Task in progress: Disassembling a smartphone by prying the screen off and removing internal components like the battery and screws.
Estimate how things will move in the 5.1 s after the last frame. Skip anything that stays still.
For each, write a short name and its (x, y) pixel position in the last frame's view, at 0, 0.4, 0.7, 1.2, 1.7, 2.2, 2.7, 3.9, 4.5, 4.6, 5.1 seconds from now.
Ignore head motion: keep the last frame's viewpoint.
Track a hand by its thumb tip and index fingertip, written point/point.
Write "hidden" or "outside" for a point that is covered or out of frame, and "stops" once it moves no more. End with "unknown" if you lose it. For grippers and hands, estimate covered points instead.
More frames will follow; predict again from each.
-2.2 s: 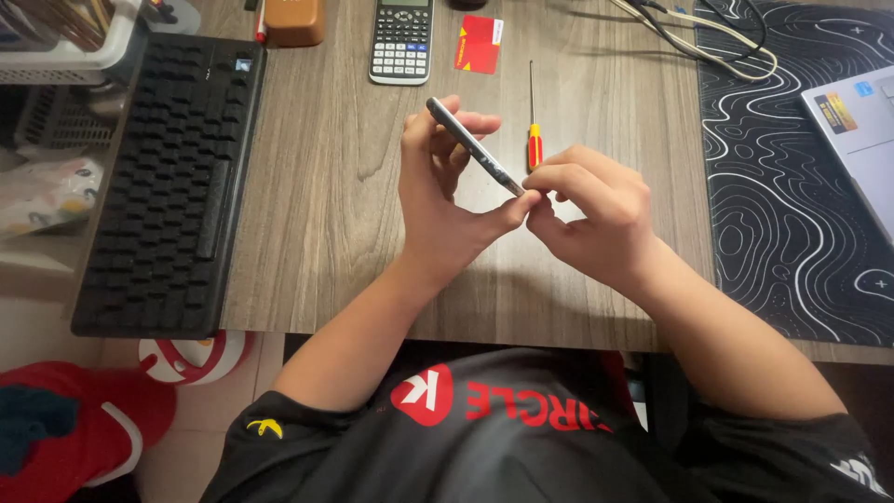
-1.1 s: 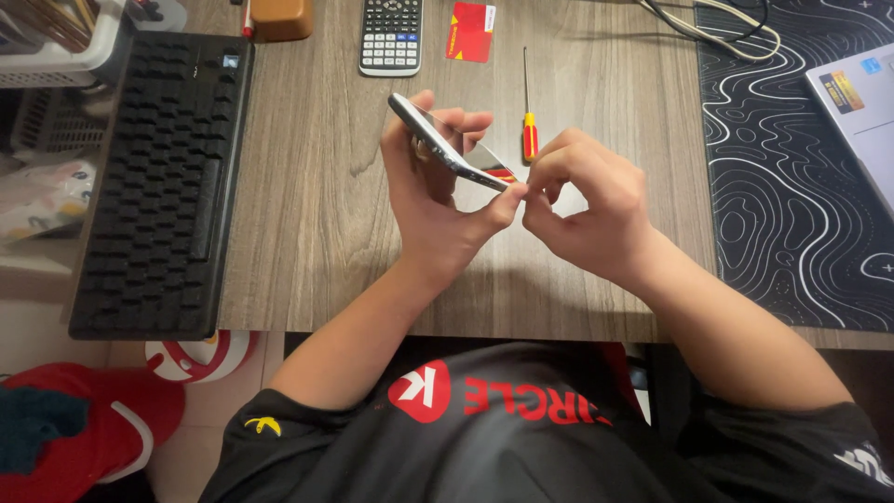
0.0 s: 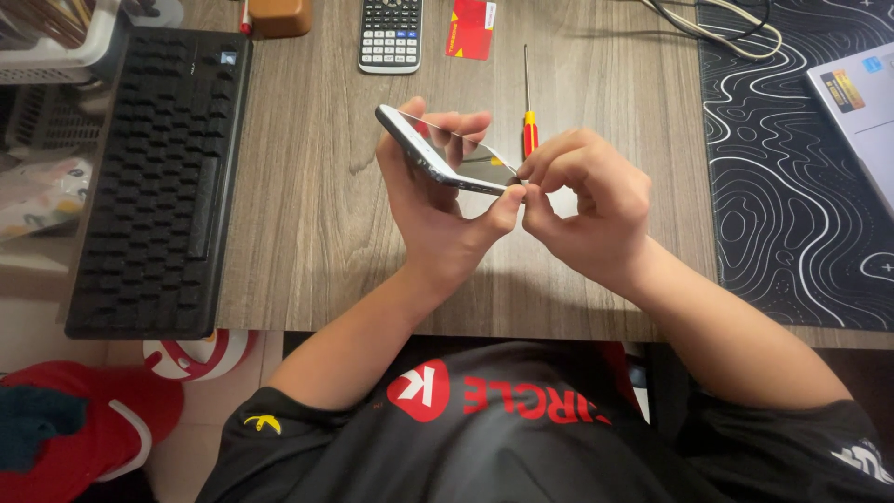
white smartphone: (450, 152) (449, 157) (448, 159) (448, 162) (447, 164) (450, 155) (461, 158) (456, 168) (452, 166) (450, 165) (442, 173)
left hand: (520, 191)/(422, 110) (524, 191)/(422, 122) (522, 192)/(419, 124) (521, 190)/(416, 125) (514, 197)/(416, 129) (481, 179)/(411, 107) (516, 194)/(425, 112) (526, 200)/(423, 125) (523, 200)/(421, 123) (519, 198)/(416, 122) (510, 199)/(403, 129)
right hand: (523, 179)/(553, 194) (526, 179)/(552, 201) (526, 177)/(550, 201) (523, 179)/(547, 202) (519, 176)/(532, 217) (563, 160)/(572, 166) (550, 193)/(543, 198) (551, 187)/(547, 197) (544, 194)/(539, 198) (540, 194)/(536, 197) (538, 188)/(543, 198)

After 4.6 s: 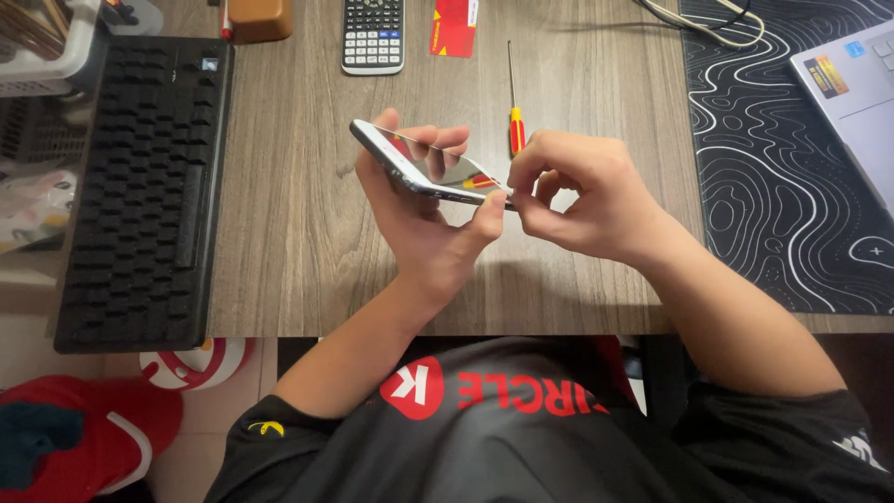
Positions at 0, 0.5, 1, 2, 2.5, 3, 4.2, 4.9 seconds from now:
white smartphone: (432, 165) (423, 174) (412, 186) (414, 177) (413, 174) stops
left hand: (502, 196)/(395, 123) (492, 197)/(381, 131) (503, 214)/(385, 131) (503, 201)/(394, 134) (500, 195)/(390, 132) (498, 193)/(388, 135) (473, 211)/(371, 127) (471, 216)/(370, 121)
right hand: (525, 191)/(520, 195) (522, 185)/(526, 195) (505, 196)/(530, 205) (518, 188)/(538, 215) (517, 187)/(541, 217) (509, 191)/(540, 219) (550, 165)/(551, 191) (524, 189)/(532, 193)

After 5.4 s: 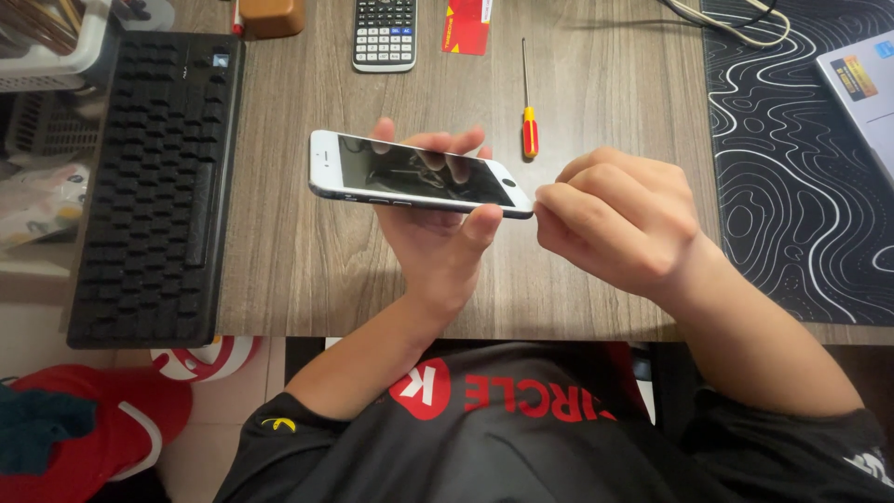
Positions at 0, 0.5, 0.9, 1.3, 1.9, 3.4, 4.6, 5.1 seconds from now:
left hand: (490, 211)/(385, 127) (497, 206)/(391, 128) (492, 205)/(387, 134) (488, 194)/(385, 128) (500, 211)/(373, 133) (488, 198)/(372, 136) (460, 182)/(417, 110) (477, 190)/(419, 113)
right hand: (546, 183)/(552, 195) (546, 185)/(551, 193) (544, 183)/(543, 197) (540, 178)/(538, 195) (538, 191)/(538, 198) (532, 192)/(531, 204) (522, 218)/(532, 200) (528, 208)/(537, 202)

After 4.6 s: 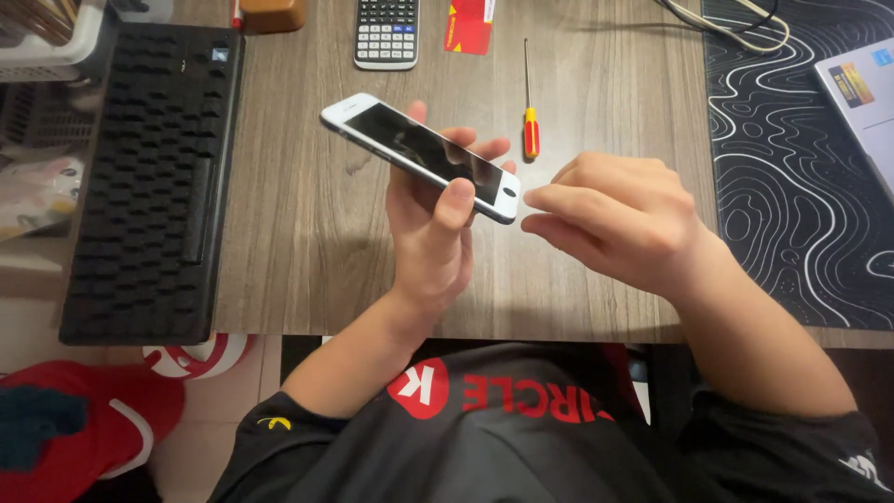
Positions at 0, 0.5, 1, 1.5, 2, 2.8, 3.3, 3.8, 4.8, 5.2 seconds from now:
white smartphone: (423, 155) (431, 157) (431, 162) (437, 165) (425, 169) (455, 167) (453, 173) (440, 171) (429, 174) (438, 165)
left hand: (465, 181)/(421, 107) (481, 189)/(423, 110) (481, 188)/(428, 119) (487, 195)/(434, 125) (480, 198)/(419, 127) (450, 188)/(474, 123) (480, 208)/(464, 123) (487, 207)/(438, 123) (490, 208)/(414, 131) (497, 200)/(433, 125)
right hand: (526, 217)/(536, 200) (532, 208)/(541, 201) (536, 197)/(541, 200) (537, 203)/(543, 205) (533, 198)/(533, 213) (577, 204)/(558, 200) (523, 247)/(529, 224) (532, 223)/(529, 230) (545, 211)/(540, 236) (533, 223)/(525, 245)

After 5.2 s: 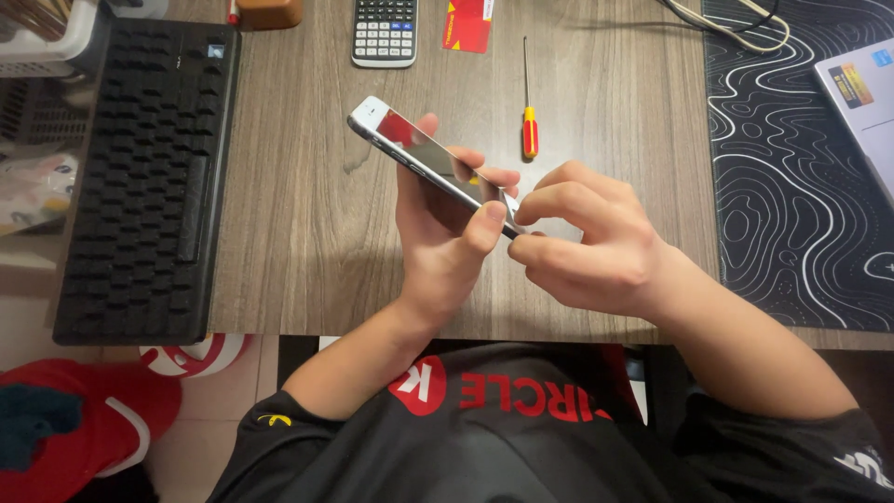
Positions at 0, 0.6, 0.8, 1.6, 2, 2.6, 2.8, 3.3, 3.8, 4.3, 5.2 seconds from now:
left hand: (497, 202)/(432, 125) (502, 203)/(435, 127) (503, 203)/(441, 127) (503, 204)/(437, 127) (501, 205)/(433, 130) (500, 204)/(431, 129) (499, 204)/(431, 131) (492, 212)/(441, 131) (498, 217)/(427, 128) (501, 222)/(415, 140) (506, 219)/(411, 137)
right hand: (533, 225)/(524, 247) (547, 220)/(528, 254) (550, 226)/(531, 257) (556, 228)/(538, 258) (553, 228)/(552, 262) (550, 228)/(551, 263) (549, 228)/(559, 257) (562, 200)/(566, 196) (529, 244)/(540, 214) (547, 220)/(548, 233) (541, 218)/(548, 228)

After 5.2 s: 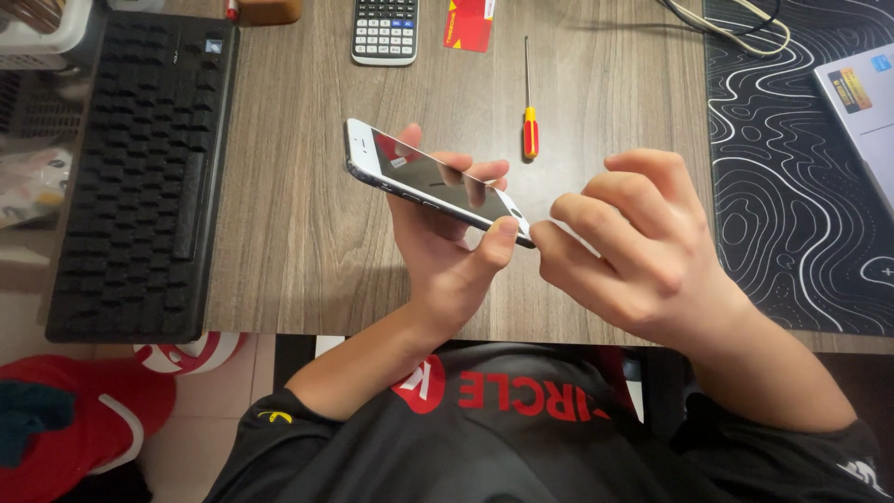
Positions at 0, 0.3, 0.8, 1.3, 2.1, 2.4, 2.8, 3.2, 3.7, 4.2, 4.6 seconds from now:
white smartphone: (439, 183) (437, 184) (428, 190) (425, 190) (445, 175) (338, 193) (333, 220) (333, 217) (408, 187) (446, 201) (450, 199)
red plastic card: (469, 24) (469, 24) (469, 24) (469, 24) (469, 24) (469, 24) (448, 1) (432, 16) (522, 179) (551, 253) (549, 252)
left hand: (510, 221)/(414, 137) (512, 222)/(415, 139) (501, 225)/(406, 146) (486, 222)/(413, 147) (434, 192)/(468, 135) (384, 233)/(330, 140) (395, 254)/(289, 161) (393, 256)/(294, 161) (447, 224)/(404, 150) (493, 249)/(432, 162) (502, 249)/(439, 162)
right hand: (545, 221)/(552, 231) (550, 222)/(548, 231) (550, 219)/(546, 241) (534, 226)/(548, 245) (600, 116)/(597, 128) (542, 26)/(546, 19) (446, 35)/(481, 9) (465, 49)/(470, 58) (534, 229)/(516, 220) (529, 280)/(521, 262) (534, 271)/(525, 260)

